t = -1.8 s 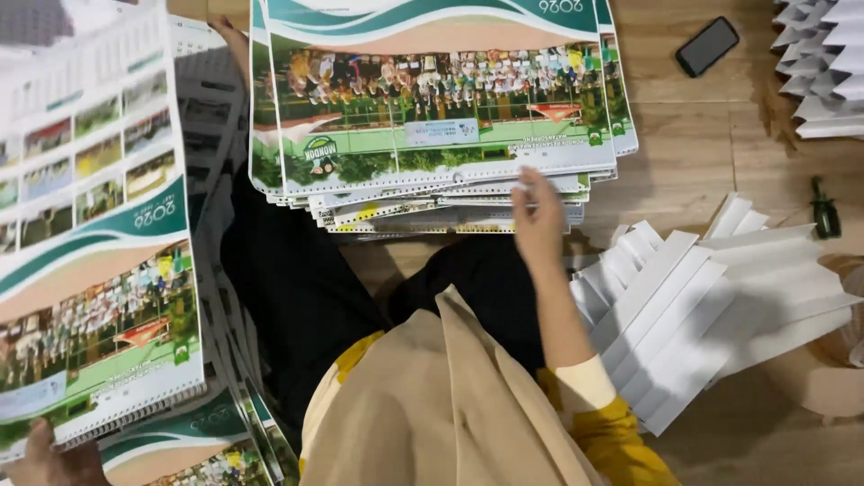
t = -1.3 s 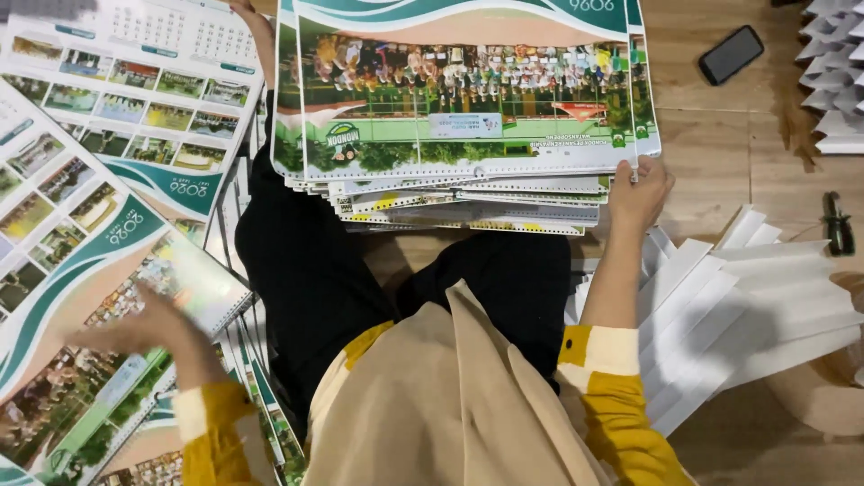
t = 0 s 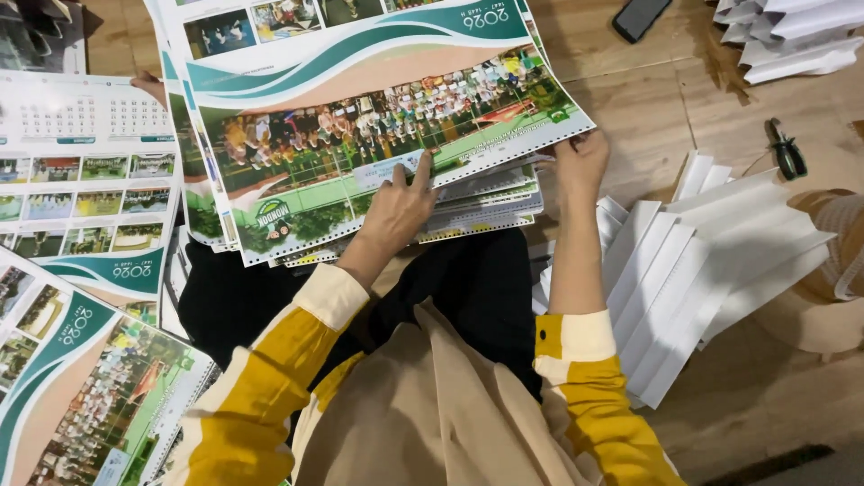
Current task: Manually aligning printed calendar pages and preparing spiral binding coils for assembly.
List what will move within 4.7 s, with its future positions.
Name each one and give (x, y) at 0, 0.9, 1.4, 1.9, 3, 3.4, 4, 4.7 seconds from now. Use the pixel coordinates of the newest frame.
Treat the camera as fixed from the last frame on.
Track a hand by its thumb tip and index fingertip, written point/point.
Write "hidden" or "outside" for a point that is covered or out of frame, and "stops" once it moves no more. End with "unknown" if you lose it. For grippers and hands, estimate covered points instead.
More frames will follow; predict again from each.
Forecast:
set of punched 2026 calendar pages: (378, 108) (352, 102) (329, 99) (369, 95) (365, 87) (276, 38) (380, 186) (371, 121)
left hand: (426, 195)/(431, 187) (403, 149)/(413, 143) (376, 136)/(412, 101) (432, 176)/(429, 146) (435, 151)/(432, 126) (315, 53)/outside (399, 349)/(385, 282) (220, 229)/(215, 214)
right hand: (558, 135)/(571, 128) (558, 115)/(529, 115) (550, 152)/(552, 149) (575, 73)/(574, 81) (537, 109)/(529, 114) (579, 152)/(547, 147) (537, 231)/(530, 214) (561, 149)/(557, 128)

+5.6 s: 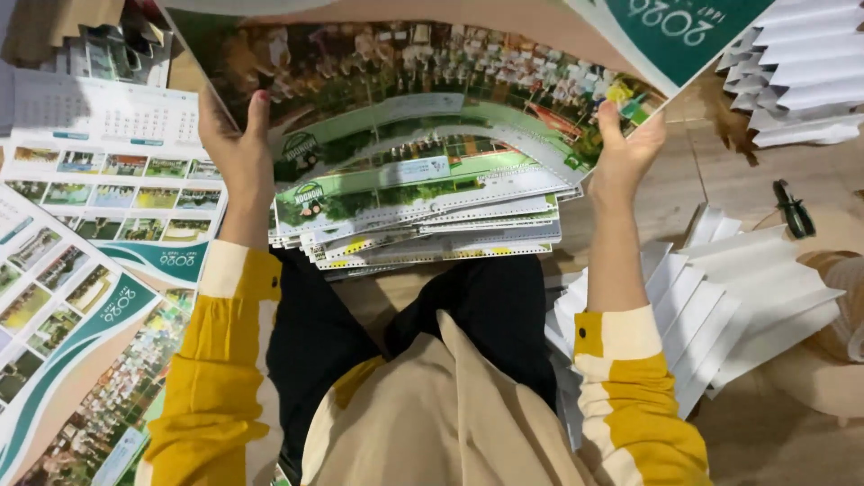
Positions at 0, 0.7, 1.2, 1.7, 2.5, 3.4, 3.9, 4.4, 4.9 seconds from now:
set of punched 2026 calendar pages: (439, 61) (443, 120) (431, 146) (427, 162) (410, 170) (427, 167) stops
white wire binding coil: hidden hidden hidden hidden hidden (469, 277) (518, 266) (524, 251) (521, 251)
left hand: (266, 96)/(223, 73) (321, 217)/(294, 201) (321, 274)/(285, 229) (318, 282)/(287, 240) (317, 274)/(294, 246) (455, 284)/(456, 273) (501, 272)/(497, 261) (505, 250)/(502, 260) (497, 251)/(494, 259)
right hand: (599, 106)/(645, 98) (587, 205)/(600, 196) (579, 212)/(599, 186) (574, 245)/(603, 204) (658, 348)/(668, 358) (514, 272)/(520, 263) (560, 260)/(549, 257) (564, 238)/(566, 252) (561, 240)/(559, 253)

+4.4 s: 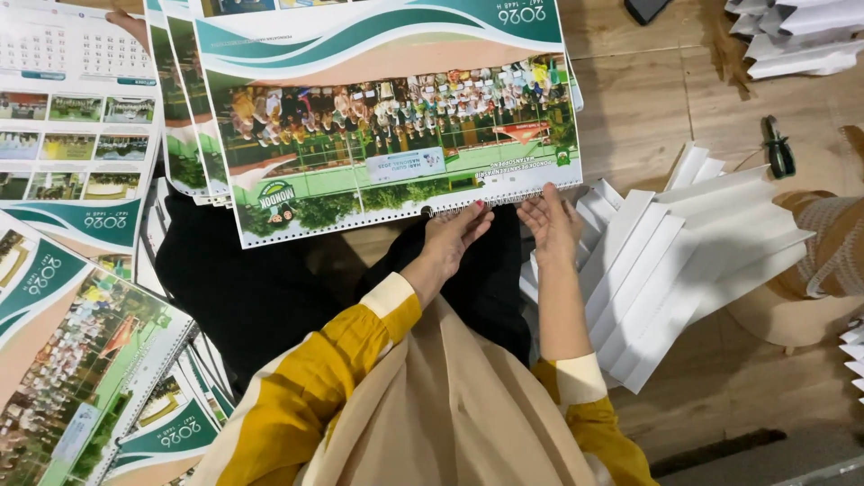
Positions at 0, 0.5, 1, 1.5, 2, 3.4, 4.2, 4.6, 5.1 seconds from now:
set of punched 2026 calendar pages: (389, 101) (391, 100) (396, 104) (390, 92) (386, 95) (384, 88) (362, 106) (364, 105) (424, 101)
white wire binding coil: (504, 201) (499, 201) (506, 202) (503, 199) (500, 201) (493, 204) (471, 223) (475, 221) (571, 177)
left hand: (483, 200)/(479, 211) (474, 202)/(471, 211) (480, 206)/(477, 211) (477, 199)/(479, 211) (478, 199)/(473, 214) (460, 204)/(443, 219) (452, 208)/(445, 224) (435, 219)/(440, 228) (370, 225)/(365, 228)
right hand: (548, 185)/(548, 201) (544, 187)/(541, 201) (550, 188)/(548, 201) (550, 188)/(549, 203) (543, 187)/(540, 201) (546, 189)/(543, 189) (504, 211)/(506, 215) (519, 207)/(521, 211) (606, 257)/(605, 252)

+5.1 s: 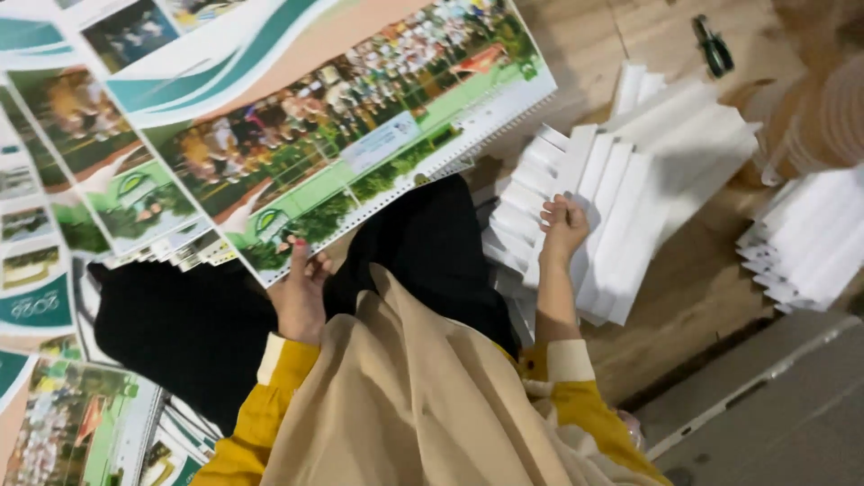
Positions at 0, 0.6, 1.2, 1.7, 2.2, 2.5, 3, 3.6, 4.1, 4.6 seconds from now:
set of punched 2026 calendar pages: (311, 94) (312, 82) (327, 94) (325, 80) (325, 80) (325, 80) (325, 80) (325, 80) (321, 72) (331, 73)
white wire binding coil: (494, 134) (498, 119) stops
white wire binding coil: hidden hidden hidden (433, 211) (391, 221) (391, 233) (367, 251) (372, 236) (353, 219) (357, 220)
left hand: (302, 239)/(300, 243) (301, 233)/(315, 244) (310, 240)/(325, 249) (387, 258)/(375, 241) (336, 260)/(332, 252) (354, 275)/(355, 274) (347, 264)/(347, 251) (328, 262)/(325, 250) (308, 243)/(314, 253) (314, 243)/(318, 247)
right hand: (559, 202)/(557, 197) (614, 233)/(631, 242) (645, 219)/(637, 224) (428, 214)/(409, 219) (405, 212)/(397, 207) (392, 226)/(388, 211) (372, 251)/(355, 242) (404, 207)/(394, 206) (385, 182)/(388, 198) (385, 181)/(391, 197)

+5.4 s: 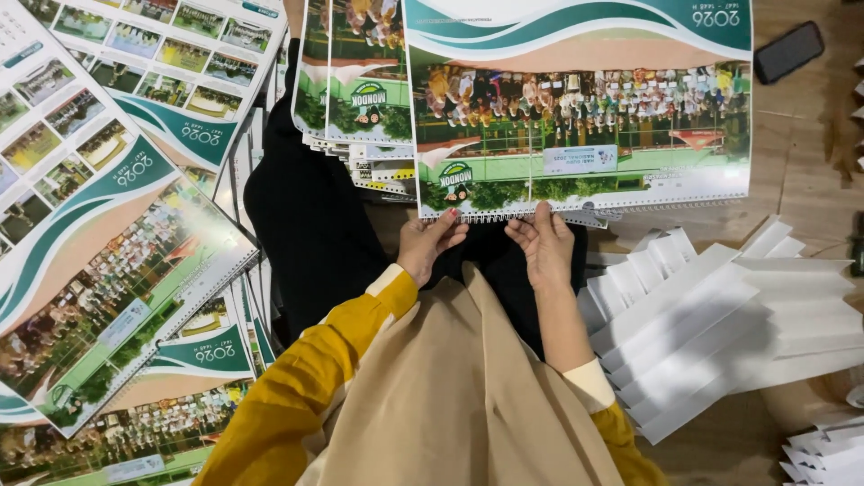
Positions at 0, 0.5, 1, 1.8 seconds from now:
right hand: (545, 204)/(535, 216) (540, 206)/(534, 218) (505, 214)/(512, 220) (562, 205)/(545, 217)

